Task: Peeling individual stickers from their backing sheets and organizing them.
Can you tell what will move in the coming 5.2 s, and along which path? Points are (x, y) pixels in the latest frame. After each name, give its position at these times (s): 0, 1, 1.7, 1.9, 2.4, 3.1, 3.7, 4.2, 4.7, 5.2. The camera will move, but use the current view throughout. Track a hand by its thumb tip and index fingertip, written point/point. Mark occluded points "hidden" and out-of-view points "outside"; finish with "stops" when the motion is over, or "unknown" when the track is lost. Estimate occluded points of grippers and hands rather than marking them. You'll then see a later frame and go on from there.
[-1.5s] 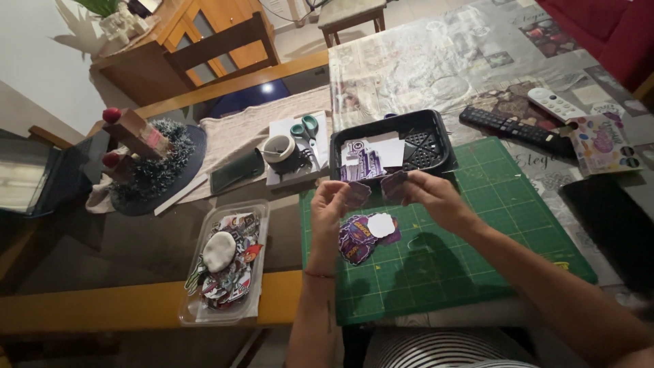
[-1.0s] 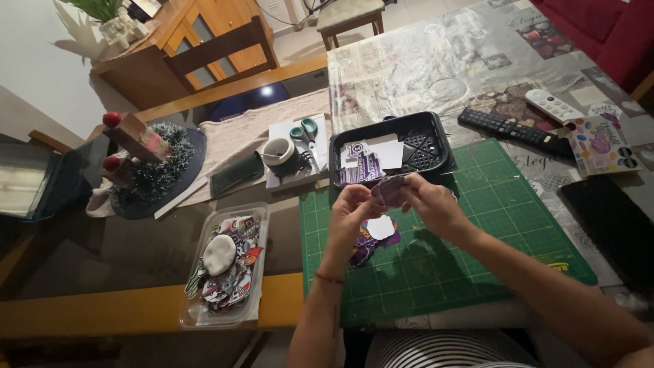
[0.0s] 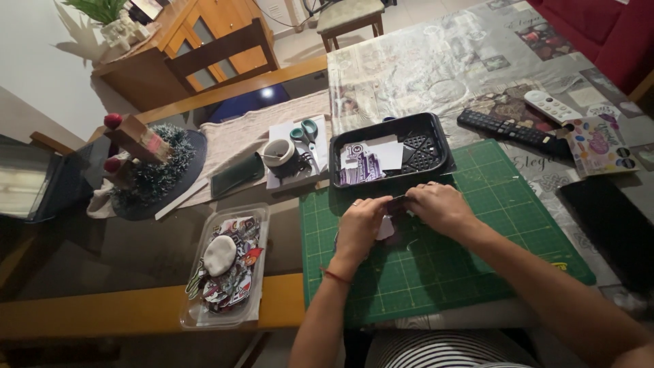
stack of purple stickers: (395, 203) (390, 196) (389, 198) (390, 197) (390, 198) (392, 196) (393, 194) (395, 190) (400, 183) (400, 184)
left hand: (384, 208)/(392, 197) (390, 217)/(381, 176) (394, 219)/(384, 182) (395, 218)/(386, 182) (396, 217)/(387, 181) (397, 215)/(386, 181) (399, 213)/(387, 180) (397, 216)/(381, 179) (379, 229)/(375, 219) (383, 236)/(373, 213)
right hand: (407, 205)/(407, 202) (398, 199)/(400, 208) (398, 202)/(391, 202) (398, 203)/(388, 196) (401, 204)/(388, 179) (400, 198)/(390, 190) (400, 195)/(390, 194) (401, 194)/(391, 192) (410, 189)/(404, 183) (407, 188)/(401, 182)

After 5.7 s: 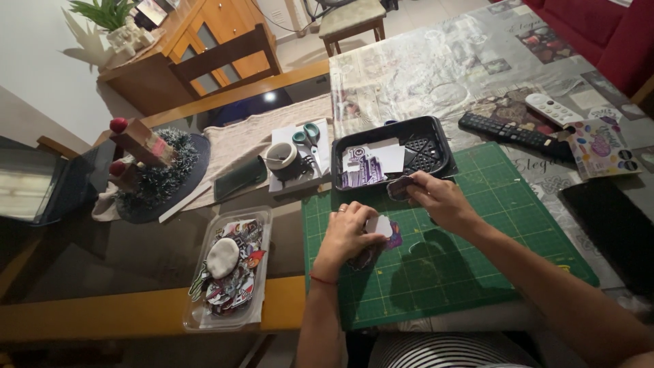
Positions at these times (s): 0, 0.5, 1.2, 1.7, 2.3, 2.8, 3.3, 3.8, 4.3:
stack of purple stickers: (400, 188) (401, 187) (401, 187) (390, 205) (394, 204) (401, 187) (395, 195) (393, 198) (388, 204)
purple sticker with white backing: (379, 227) (354, 200) (367, 188) (377, 197) (385, 207) (375, 194) (389, 207) hidden hidden
left hand: (386, 240)/(375, 217) (360, 207)/(366, 201) (357, 197)/(360, 184) (375, 202)/(372, 193) (385, 212)/(387, 206) (376, 200)/(376, 204) (387, 216)/(398, 207) (391, 212)/(395, 208) (385, 211)/(394, 212)
right hand: (408, 192)/(402, 186) (405, 191)/(400, 186) (407, 187)/(397, 186) (399, 206)/(391, 203) (395, 205)/(393, 203) (407, 192)/(401, 185) (401, 198)/(397, 188) (400, 198)/(392, 187) (392, 221)/(380, 187)

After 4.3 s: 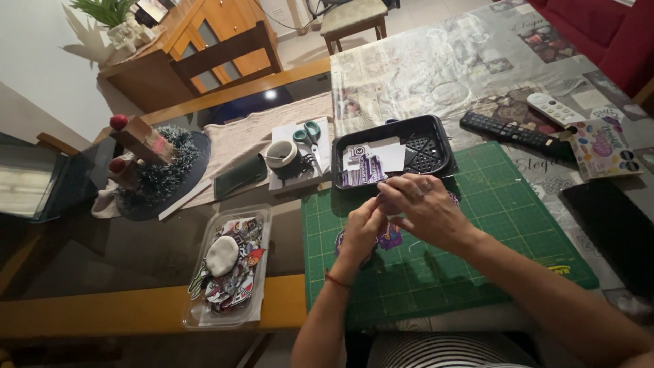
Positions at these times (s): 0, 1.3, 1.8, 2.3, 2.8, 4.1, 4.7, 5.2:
stack of purple stickers: (387, 201) (395, 190) (394, 191) (394, 191) (394, 192) (388, 210) (392, 201) (405, 180)
purple sticker with yellow lettering: hidden hidden (362, 228) (360, 229) (359, 232) (380, 209) (378, 202) (374, 190)
left hand: (385, 209)/(393, 210) (385, 232)/(376, 208) (376, 237)/(367, 219) (373, 233)/(363, 213) (360, 230)/(356, 217) (373, 213)/(381, 191) (381, 209)/(386, 193) (366, 198)/(372, 194)
right hand: (391, 219)/(380, 185) (406, 191)/(404, 187) (405, 190)/(403, 188) (406, 190)/(402, 188) (406, 191)/(402, 190) (392, 207)/(386, 210) (393, 199)/(387, 197) (417, 179)/(406, 177)

